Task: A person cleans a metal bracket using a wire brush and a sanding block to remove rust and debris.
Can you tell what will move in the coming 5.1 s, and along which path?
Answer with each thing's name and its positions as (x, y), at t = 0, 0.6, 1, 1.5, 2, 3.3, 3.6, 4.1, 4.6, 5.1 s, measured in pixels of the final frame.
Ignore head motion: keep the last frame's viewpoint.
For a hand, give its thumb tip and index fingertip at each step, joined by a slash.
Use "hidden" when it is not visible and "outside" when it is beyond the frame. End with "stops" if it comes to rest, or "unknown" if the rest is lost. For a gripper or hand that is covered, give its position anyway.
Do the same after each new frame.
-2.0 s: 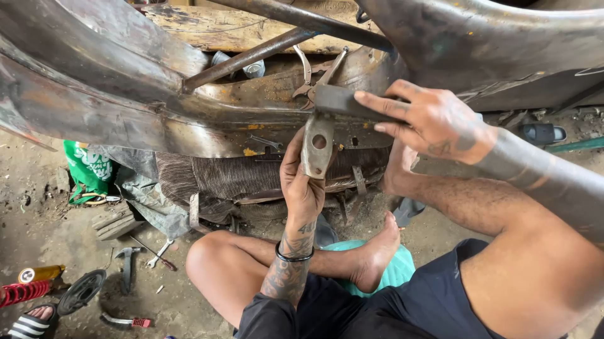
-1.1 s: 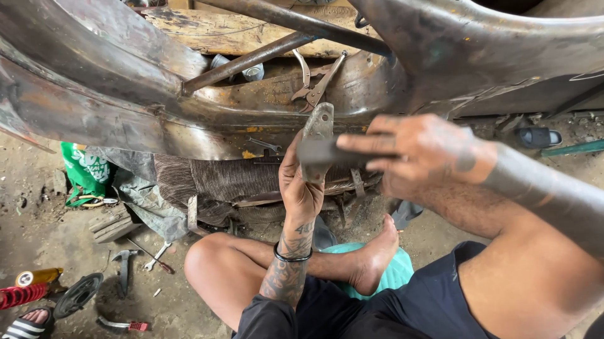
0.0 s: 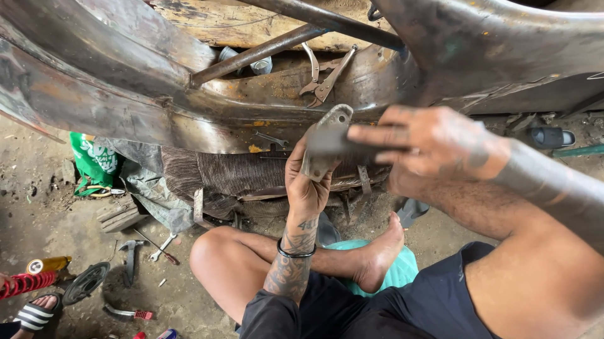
oval metal bracket with holes: (324, 156) (321, 153) (321, 155) (322, 152) (323, 146) (326, 122) (325, 130) (316, 136) (329, 127) (328, 129)
dark-handled wire brush: (355, 145) (354, 137) (353, 138) (356, 137) (357, 126) (348, 142) (345, 151) (349, 156) (348, 143) (347, 146)
right hand: (384, 158)/(357, 132) (383, 153)/(358, 125) (379, 157)/(358, 135) (384, 152)/(359, 129) (384, 153)/(357, 117) (374, 159)/(351, 134) (374, 166)/(350, 142) (381, 172)/(348, 146) (377, 158)/(348, 134) (378, 161)/(351, 136)

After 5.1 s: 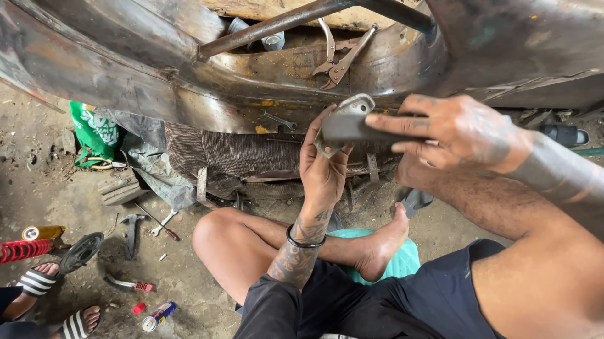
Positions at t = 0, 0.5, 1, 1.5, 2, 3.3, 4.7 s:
oval metal bracket with holes: (349, 110) (345, 119) (336, 125) (323, 137) (322, 139) (327, 134) (374, 150)
dark-handled wire brush: (369, 131) (367, 139) (363, 174) (417, 115) (409, 117) (427, 98) (389, 117)
left hand: (330, 146)/(329, 111) (330, 141)/(329, 107) (319, 149)/(327, 108) (303, 149)/(316, 116) (304, 162)/(312, 124) (314, 149)/(310, 115) (363, 152)/(357, 143)
right hand: (400, 149)/(376, 120) (398, 160)/(371, 129) (397, 190)/(360, 164) (446, 144)/(418, 99) (432, 142)/(405, 99) (450, 123)/(432, 82) (398, 169)/(389, 97)

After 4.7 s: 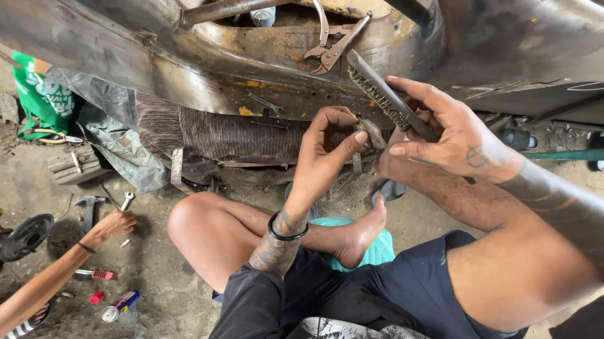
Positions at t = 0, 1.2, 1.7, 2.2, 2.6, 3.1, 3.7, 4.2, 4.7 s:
oval metal bracket with holes: (371, 134) (372, 150) (361, 146) (354, 152) (329, 145) (359, 206) (415, 180) (414, 133) (431, 83)
dark-handled wire brush: (389, 101) (379, 107) (383, 108) (443, 113) (475, 103) (498, 127) outside (522, 24) (483, 34)
left hand: (361, 135)/(354, 126) (367, 153)/(355, 127) (355, 148)/(344, 122) (346, 135)/(351, 124) (306, 125)/(344, 133) (339, 201)/(347, 186) (410, 187)/(397, 120) (408, 107)/(410, 95) (434, 42)/(441, 51)
right hand: (394, 154)/(389, 80) (390, 150)/(375, 91) (414, 141)/(388, 93) (471, 146)/(449, 89) (503, 135)/(475, 82) (530, 155)/(505, 99) outside (532, 65)/outside (485, 72)/outside

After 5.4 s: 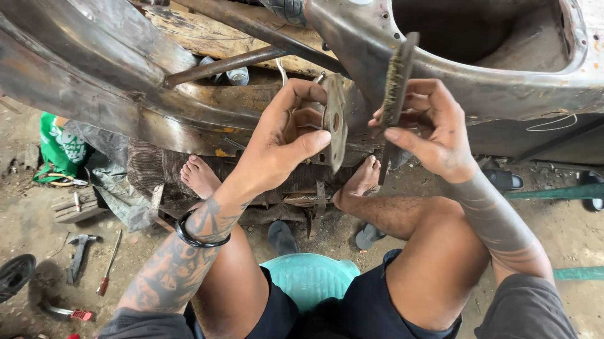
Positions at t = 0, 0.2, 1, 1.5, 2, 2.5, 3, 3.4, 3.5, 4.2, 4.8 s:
oval metal bracket with holes: (335, 121) (317, 108) (300, 114) (299, 111) (299, 110) (309, 107) (306, 103) (314, 109) (296, 92) (272, 93) (281, 103)
dark-handled wire brush: (396, 99) (364, 108) (346, 109) (342, 106) (338, 104) (350, 100) (349, 102) (352, 101) (350, 102) (326, 104) (327, 103)
left hand: (326, 134)/(327, 97) (320, 131)/(306, 94) (309, 138)/(293, 99) (306, 136)/(288, 96) (306, 136)/(291, 94) (312, 136)/(292, 96) (312, 133)/(295, 94) (312, 137)/(297, 101) (304, 126)/(286, 90) (279, 120)/(265, 90) (283, 124)/(272, 97)
right hand: (387, 136)/(396, 88) (358, 144)/(367, 96) (344, 140)/(351, 95) (342, 135)/(347, 93) (338, 137)/(344, 92) (349, 136)/(357, 90) (350, 136)/(358, 92) (355, 137)/(362, 94) (353, 134)/(360, 93) (334, 133)/(336, 89) (336, 134)/(338, 87)

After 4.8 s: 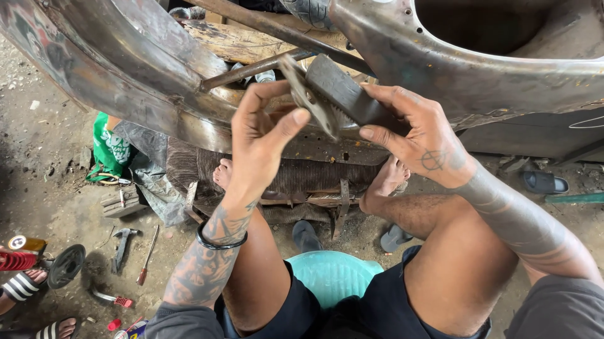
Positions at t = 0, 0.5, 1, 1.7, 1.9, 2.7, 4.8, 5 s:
oval metal bracket with holes: (309, 97) (331, 112) (317, 103) (333, 119) (317, 105) (312, 100) (313, 120) (302, 122)
dark-handled wire brush: (351, 96) (355, 91) (352, 95) (355, 92) (352, 100) (353, 99) (365, 100) (357, 120)
left hand: (311, 116)/(301, 92) (327, 130)/(319, 108) (311, 118)/(306, 93) (325, 130)/(318, 110) (316, 121)/(307, 99) (312, 119)/(300, 94) (295, 112)/(314, 97) (287, 107)/(309, 97)
right hand: (359, 126)/(362, 81) (368, 128)/(368, 83) (365, 132)/(366, 88) (367, 131)/(367, 89) (366, 134)/(363, 93) (364, 136)/(364, 96) (383, 130)/(373, 91) (373, 147)/(360, 106)

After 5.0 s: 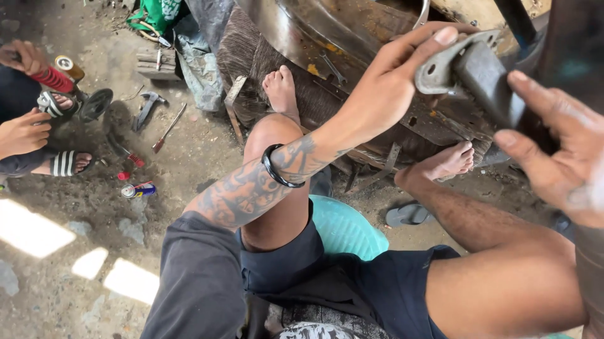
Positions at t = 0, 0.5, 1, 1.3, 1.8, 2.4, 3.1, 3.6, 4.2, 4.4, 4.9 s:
oval metal bracket with holes: (450, 66) (450, 59) (458, 57) (475, 54) (456, 65) (467, 65) (477, 50) (470, 39) (465, 45) (466, 52) (478, 67)
dark-handled wire brush: (500, 92) (501, 79) (489, 88) (475, 92) (493, 84) (503, 71) (457, 107) (479, 91) (467, 98) (474, 88) (462, 105)
left hand: (449, 36)/(480, 33) (446, 37)/(472, 27) (453, 36)/(483, 21) (454, 40)/(487, 29) (449, 43)/(475, 30) (457, 48)/(480, 35) (457, 39)/(484, 13) (448, 35)/(473, 2) (443, 40)/(464, 10) (452, 39)/(474, 25) (464, 46)/(486, 43)
right hand: (499, 135)/(516, 77) (498, 123)/(515, 67) (494, 128)/(503, 67) (484, 133)/(499, 75) (489, 121)/(517, 57) (500, 111)/(530, 51) (465, 150)/(481, 100) (484, 135)/(500, 79) (471, 143)/(494, 92) (478, 130)/(498, 82) (472, 138)/(484, 98)

